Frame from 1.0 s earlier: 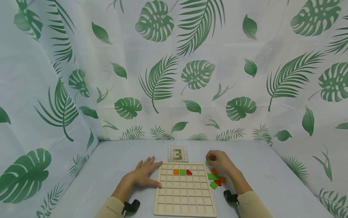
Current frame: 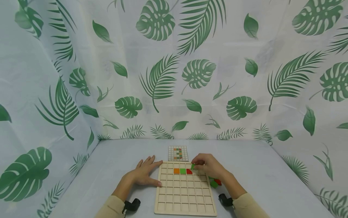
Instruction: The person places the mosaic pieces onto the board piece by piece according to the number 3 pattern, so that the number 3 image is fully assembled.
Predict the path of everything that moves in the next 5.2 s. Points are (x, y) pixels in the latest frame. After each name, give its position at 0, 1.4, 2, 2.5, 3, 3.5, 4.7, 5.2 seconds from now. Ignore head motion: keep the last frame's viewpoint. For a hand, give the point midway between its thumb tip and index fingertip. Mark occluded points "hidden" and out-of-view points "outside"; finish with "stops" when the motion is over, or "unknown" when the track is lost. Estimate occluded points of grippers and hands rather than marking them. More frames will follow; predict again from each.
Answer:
green square mosaic tile: (194, 167) (190, 173) (190, 176) stops
right hand: (198, 165) (195, 172) (194, 174) (195, 176) (195, 177) (195, 178) (199, 169) (208, 167)

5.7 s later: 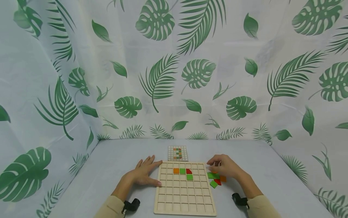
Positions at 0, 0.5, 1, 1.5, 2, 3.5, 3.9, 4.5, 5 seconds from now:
orange square mosaic tile: (214, 172) (214, 172) (213, 171) (213, 170) (212, 169) (206, 165) (202, 165) (196, 168) (193, 171)
right hand: (213, 166) (217, 169) (217, 169) (217, 170) (217, 170) (210, 163) (207, 164) (201, 167) (198, 170)

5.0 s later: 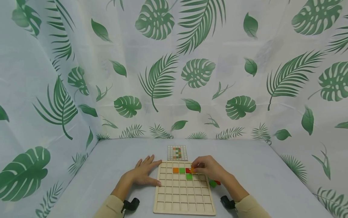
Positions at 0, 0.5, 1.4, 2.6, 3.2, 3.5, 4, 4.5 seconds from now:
orange square mosaic tile: (192, 171) (191, 175) (190, 180) (190, 183) stops
right hand: (198, 169) (196, 174) (195, 179) (195, 183) (195, 183) (195, 184) (194, 181) (197, 171)

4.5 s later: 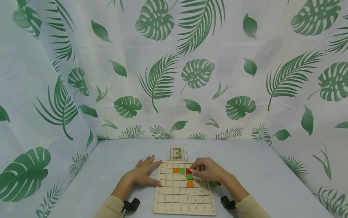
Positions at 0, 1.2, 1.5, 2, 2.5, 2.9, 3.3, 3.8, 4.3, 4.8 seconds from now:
green square mosaic tile: hidden (210, 175) (210, 175) (210, 175) (209, 174) (209, 172) (209, 172) (208, 169) (206, 166) (202, 166)
right hand: (197, 171) (208, 167) (210, 167) (211, 171) (213, 173) (214, 172) (214, 172) (212, 167) (211, 164) (207, 163)

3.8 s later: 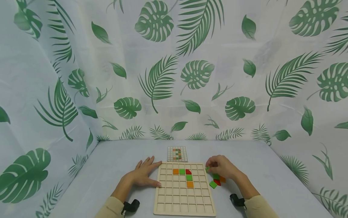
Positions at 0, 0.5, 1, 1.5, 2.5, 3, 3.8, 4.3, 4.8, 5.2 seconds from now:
green square mosaic tile: (208, 170) (206, 167) (202, 166) (198, 167) (191, 171) (188, 173) (186, 177) (185, 180) stops
right hand: (212, 168) (210, 165) (207, 164) (202, 165) (197, 169) (193, 171) (190, 175) (190, 178) stops

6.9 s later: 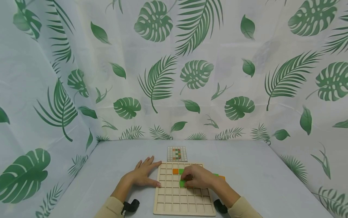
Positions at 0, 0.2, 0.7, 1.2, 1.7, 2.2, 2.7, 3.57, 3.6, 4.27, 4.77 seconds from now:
right hand: (188, 183) (188, 183) (188, 184) (188, 184) (187, 178) (191, 171) (197, 168) (208, 166) (209, 166) (213, 169) (215, 173)

